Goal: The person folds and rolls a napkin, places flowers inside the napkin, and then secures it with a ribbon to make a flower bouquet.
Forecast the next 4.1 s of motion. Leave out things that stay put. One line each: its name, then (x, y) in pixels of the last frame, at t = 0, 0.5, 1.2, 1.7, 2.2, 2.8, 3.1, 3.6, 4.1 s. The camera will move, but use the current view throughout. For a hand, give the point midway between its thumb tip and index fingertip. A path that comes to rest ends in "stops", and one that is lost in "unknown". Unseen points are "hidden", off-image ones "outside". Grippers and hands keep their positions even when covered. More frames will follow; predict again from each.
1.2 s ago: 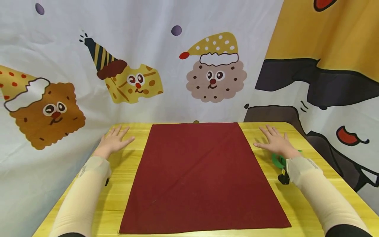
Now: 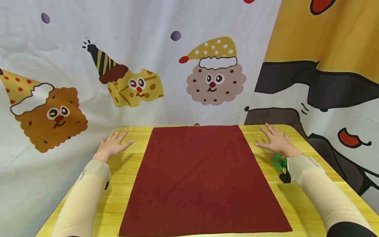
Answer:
right hand: (260, 135) (247, 136) (229, 163) (235, 178) (231, 193) unknown

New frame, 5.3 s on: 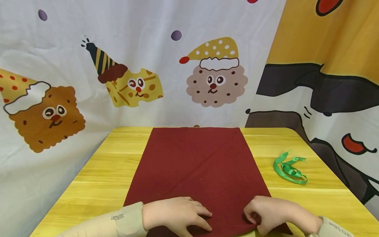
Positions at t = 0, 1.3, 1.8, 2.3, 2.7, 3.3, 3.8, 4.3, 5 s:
left hand: outside outside (204, 236) (204, 235) (202, 233) (202, 232) (201, 228) (200, 225) (196, 217)
right hand: (262, 226) (261, 197) (259, 185) (255, 178) (253, 174) (251, 169) (249, 165) (247, 161) (244, 154)

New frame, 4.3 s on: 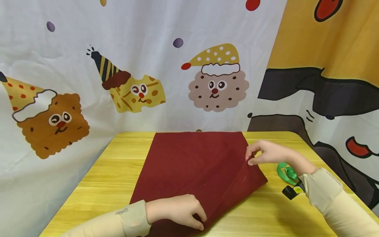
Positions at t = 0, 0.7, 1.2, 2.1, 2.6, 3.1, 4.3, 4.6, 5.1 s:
dark red cloth napkin: (201, 178) (201, 177) (200, 176) (198, 175) (197, 174) (196, 174) (194, 173) (192, 172) (191, 172)
left hand: (204, 230) (199, 222) (199, 219) (195, 212) (192, 208) (189, 204) (183, 190) (180, 188) (177, 184)
right hand: (249, 165) (247, 158) (242, 154) (232, 143) (227, 138) (223, 134) (214, 125) (210, 124) (206, 121)

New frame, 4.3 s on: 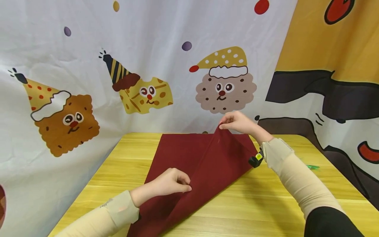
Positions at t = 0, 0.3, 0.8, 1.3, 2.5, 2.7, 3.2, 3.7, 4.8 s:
dark red cloth napkin: (201, 174) (199, 173) (198, 173) (197, 172) (194, 171) (194, 171) (193, 171) (191, 170) (188, 169)
left hand: (190, 191) (188, 189) (184, 185) (183, 183) (179, 180) (179, 179) (177, 178) (174, 175) (168, 170)
right hand: (221, 127) (218, 126) (213, 123) (209, 121) (201, 119) (200, 118) (198, 118) (195, 118) (189, 116)

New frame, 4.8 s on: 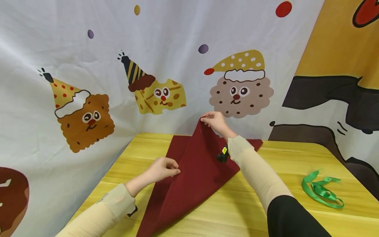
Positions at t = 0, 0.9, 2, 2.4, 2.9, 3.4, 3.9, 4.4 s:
dark red cloth napkin: (200, 172) (197, 170) (194, 169) (193, 168) (192, 167) stops
left hand: (180, 172) (177, 169) (171, 167) (170, 167) (168, 169) (165, 170) stops
right hand: (202, 118) (199, 117) (196, 116) (192, 114) (190, 118) (186, 123) (184, 126) (184, 126)

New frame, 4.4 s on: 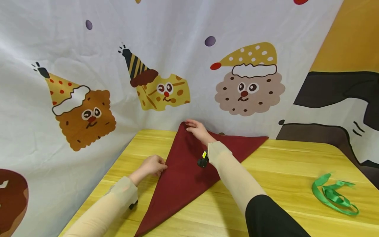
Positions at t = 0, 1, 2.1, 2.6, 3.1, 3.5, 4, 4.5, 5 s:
left hand: (166, 169) (165, 170) (166, 170) (166, 170) (166, 171) (165, 173) (161, 183) (159, 192) (154, 199)
right hand: (188, 124) (185, 130) (181, 138) (180, 137) (183, 139) (183, 148) (178, 174) (161, 207) (158, 223)

